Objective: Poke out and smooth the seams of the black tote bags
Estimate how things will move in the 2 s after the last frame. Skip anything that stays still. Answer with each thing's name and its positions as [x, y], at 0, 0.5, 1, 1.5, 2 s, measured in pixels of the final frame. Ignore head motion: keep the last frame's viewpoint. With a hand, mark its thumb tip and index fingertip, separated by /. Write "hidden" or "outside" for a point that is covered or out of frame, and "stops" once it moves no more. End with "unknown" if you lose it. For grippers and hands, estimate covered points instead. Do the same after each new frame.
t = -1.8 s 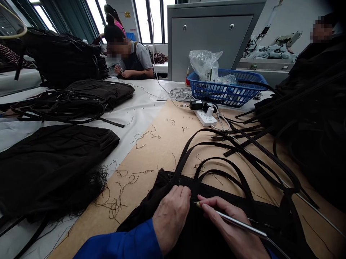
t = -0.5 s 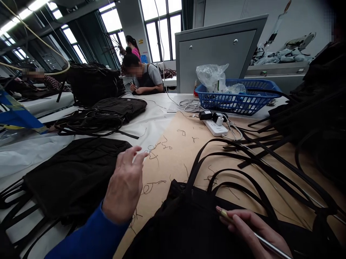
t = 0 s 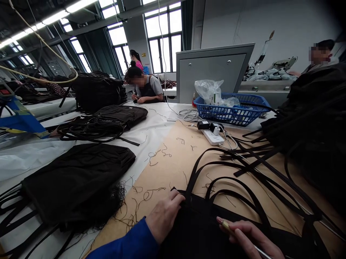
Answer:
black tote bag: [203, 234] [192, 233] [183, 229] stops
silver corded pen tool with yellow tip: hidden [233, 226] [213, 215] [211, 215] [211, 214]
left hand: [178, 206]/[188, 204] [180, 200]/[184, 209] stops

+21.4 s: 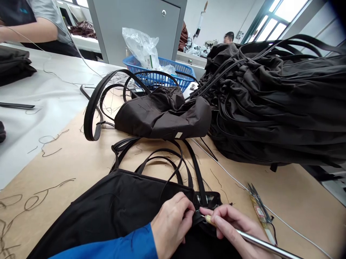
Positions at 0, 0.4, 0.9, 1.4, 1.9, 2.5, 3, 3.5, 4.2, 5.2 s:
black tote bag: [135, 210] [135, 210] [136, 210] [135, 210] [135, 210] [135, 210] [135, 212] [139, 203] [152, 209] [155, 209]
silver corded pen tool with yellow tip: [251, 239] [248, 233] [245, 231] [244, 232] [244, 231] [244, 231] [242, 233] [248, 237] [240, 226] [263, 236]
left hand: [188, 209]/[194, 218] [190, 209]/[195, 218] [189, 208]/[193, 217] [189, 208]/[194, 217] [188, 207]/[194, 216] [188, 205]/[192, 214] [189, 196]/[193, 204] [218, 178]/[237, 181] [204, 207]/[205, 214] [200, 213]/[212, 199]
right hand: [212, 213]/[216, 229] [207, 213]/[211, 229] [205, 214]/[207, 227] [205, 217]/[204, 227] [205, 218]/[204, 227] [206, 218]/[204, 227] [222, 221]/[214, 223] [232, 222]/[233, 229] [229, 213]/[230, 219] [251, 213]/[227, 206]

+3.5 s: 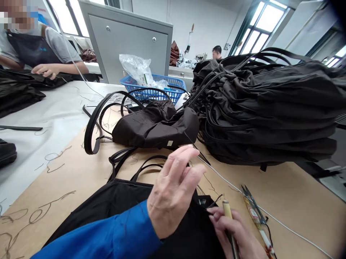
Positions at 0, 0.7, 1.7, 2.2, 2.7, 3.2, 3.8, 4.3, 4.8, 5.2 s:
black tote bag: [132, 209] [146, 214] [149, 214] stops
silver corded pen tool with yellow tip: [231, 234] [227, 226] [246, 232] [248, 235] [249, 236] [244, 232] [241, 230] [240, 230] [240, 230] [246, 232]
left hand: [191, 177]/[206, 179] [195, 210]/[196, 218] [193, 217]/[203, 202] [199, 213]/[203, 216] [197, 208]/[200, 214] [198, 207]/[200, 213] [197, 207]/[200, 212] [198, 207]/[200, 212] [198, 207]/[200, 213] [194, 192]/[196, 198]
right hand: [218, 222]/[218, 227] [217, 213]/[218, 220] [234, 211]/[215, 207] [230, 215]/[220, 223] [217, 211]/[212, 219] [212, 212]/[209, 219] [211, 213]/[208, 219] [210, 214]/[207, 218] [211, 213]/[206, 218] [214, 210]/[212, 220]

